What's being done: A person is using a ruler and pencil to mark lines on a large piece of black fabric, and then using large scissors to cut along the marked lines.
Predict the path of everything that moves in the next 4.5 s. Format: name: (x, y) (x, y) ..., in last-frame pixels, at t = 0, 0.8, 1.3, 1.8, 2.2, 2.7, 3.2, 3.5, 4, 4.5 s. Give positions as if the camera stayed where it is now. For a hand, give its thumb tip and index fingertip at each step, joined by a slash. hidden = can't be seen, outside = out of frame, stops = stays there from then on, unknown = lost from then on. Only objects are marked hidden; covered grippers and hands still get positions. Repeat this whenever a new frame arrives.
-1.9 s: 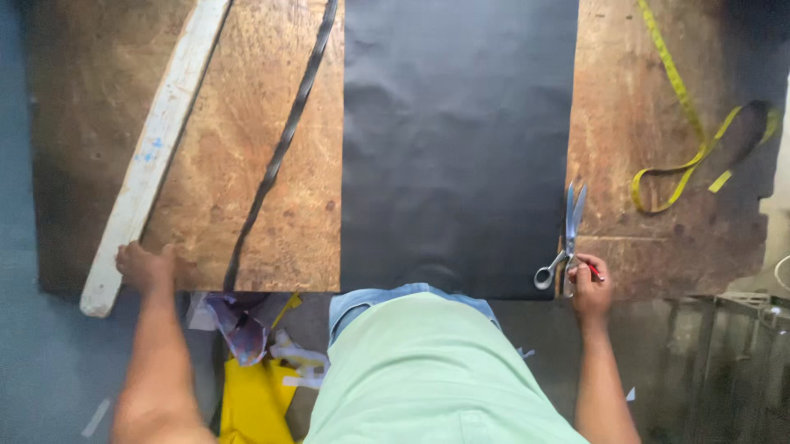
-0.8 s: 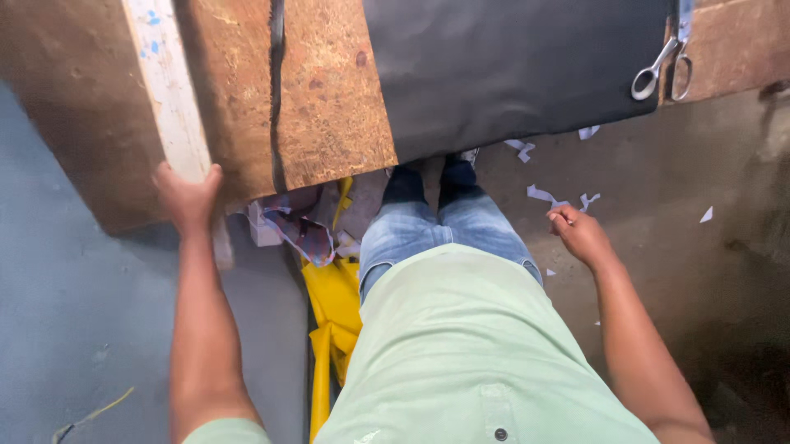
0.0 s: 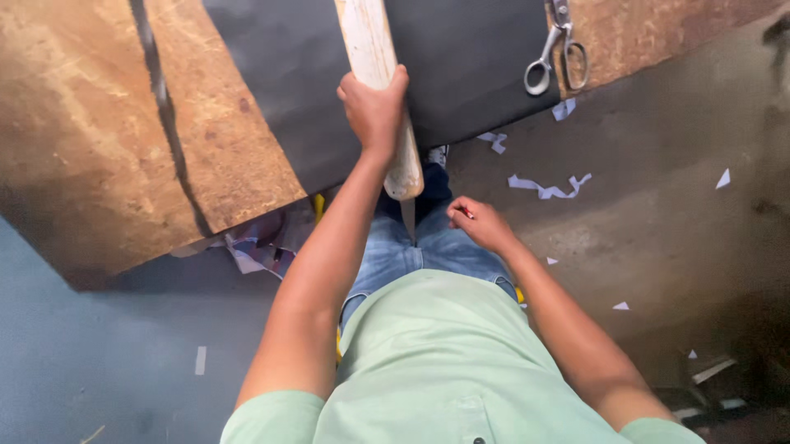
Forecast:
long white wooden ruler: (373, 55) (442, 111) (441, 118) (442, 121) (436, 94) (427, 76) (426, 75) (425, 72) (423, 68) (401, 32)
red pencil: (468, 213) hidden hidden hidden (472, 162) stops
left hand: (400, 69)/(365, 78) (441, 58)/(399, 64) (423, 71)/(391, 69) (422, 73)/(391, 73) (437, 37)/(380, 14) (416, 4)/outside (417, 4)/outside (416, 7)/outside (419, 1)/outside outside
right hand: (450, 213)/(450, 216) (461, 155)/(454, 161) (459, 152)/(454, 162) (459, 153)/(456, 162) (461, 150)/(460, 162) (461, 153)/(459, 163) (460, 154)/(458, 164) (459, 155)/(457, 162) (459, 156)/(456, 164) (460, 156)/(460, 169)

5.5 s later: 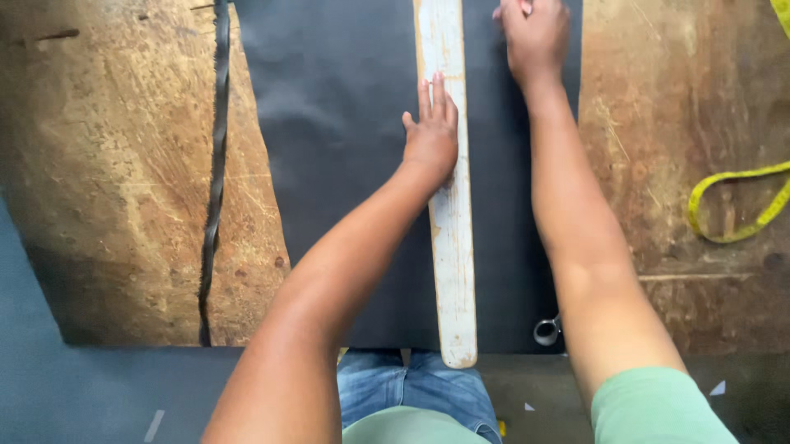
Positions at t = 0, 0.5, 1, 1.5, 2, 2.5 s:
long white wooden ruler: (451, 185) (457, 116) (460, 181) (437, 155) (451, 170) (423, 218)
left hand: (437, 173)/(445, 94) (443, 130)/(453, 91) (447, 143)/(459, 92) (427, 120)/(433, 79) (447, 168)/(480, 115) (419, 203)/(438, 159)

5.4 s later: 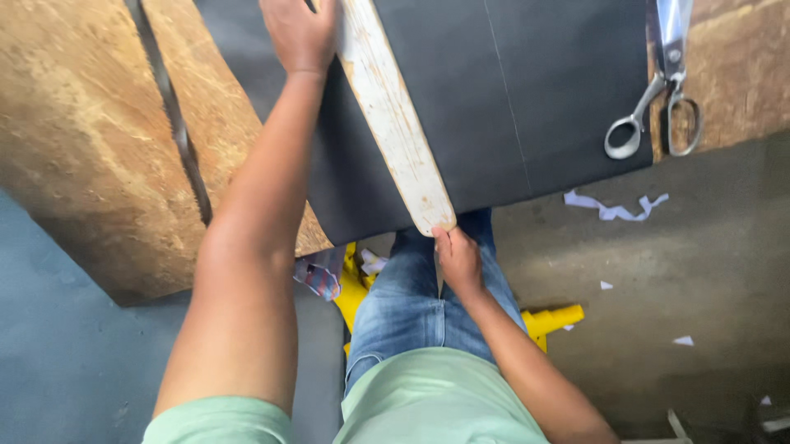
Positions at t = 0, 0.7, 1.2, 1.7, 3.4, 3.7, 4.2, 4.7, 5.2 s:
long white wooden ruler: (385, 99) (381, 78) (381, 76) (380, 56) outside (380, 2) (393, 42) (374, 61) (344, 112)
left hand: outside outside outside outside outside outside outside outside (339, 67)/(328, 23)

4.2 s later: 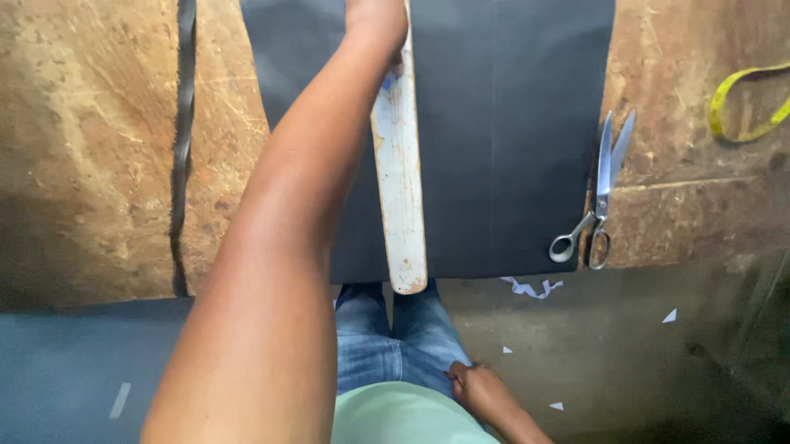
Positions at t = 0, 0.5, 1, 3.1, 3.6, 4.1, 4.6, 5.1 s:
long white wooden ruler: (395, 117) (383, 132) (343, 163) (339, 231) (336, 227) (333, 193) (329, 176) (329, 175)
left hand: (399, 63)/(393, 33) (394, 76)/(407, 42) (351, 127)/(355, 92) unknown
right hand: (452, 373)/(457, 376) (405, 306)/(402, 308) (370, 312)/(364, 320) (352, 293)/(348, 310) (351, 288)/(347, 306) (349, 296)/(350, 309) (347, 295)/(347, 290) (347, 294)/(350, 281)

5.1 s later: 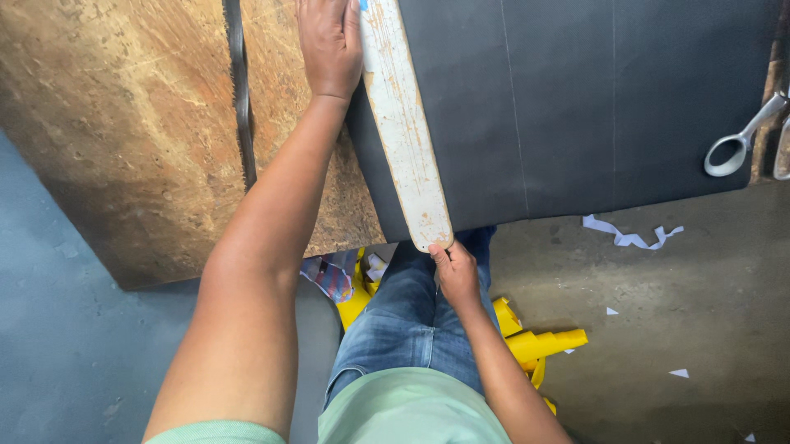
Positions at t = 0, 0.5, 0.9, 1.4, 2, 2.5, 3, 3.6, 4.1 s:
long white wooden ruler: (397, 105) (399, 107) (399, 106) (403, 90) (395, 45) outside outside outside outside
left hand: (352, 0)/outside outside outside outside outside outside (377, 38)/outside outside outside
right hand: (432, 246)/(432, 233) (433, 246)/(433, 233) (434, 246)/(433, 232) (438, 246)/(441, 239) (456, 260)/(466, 264) outside outside outside outside

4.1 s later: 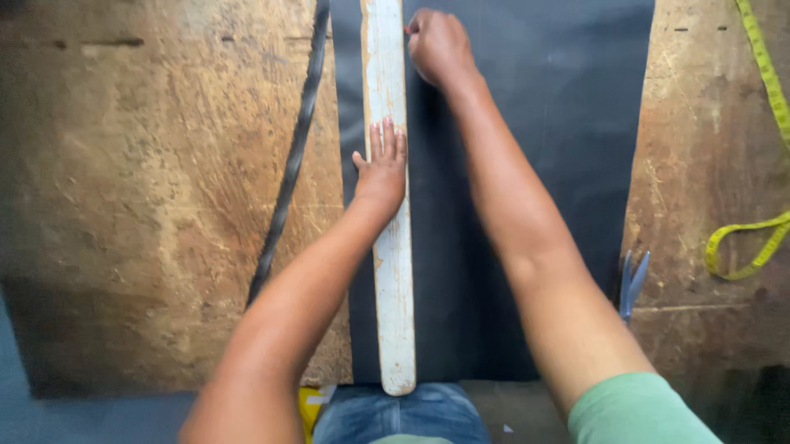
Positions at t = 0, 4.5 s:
long white wooden ruler: (390, 179) (385, 254)
right hand: (424, 34)/(414, 32) (394, 379)/(387, 379)

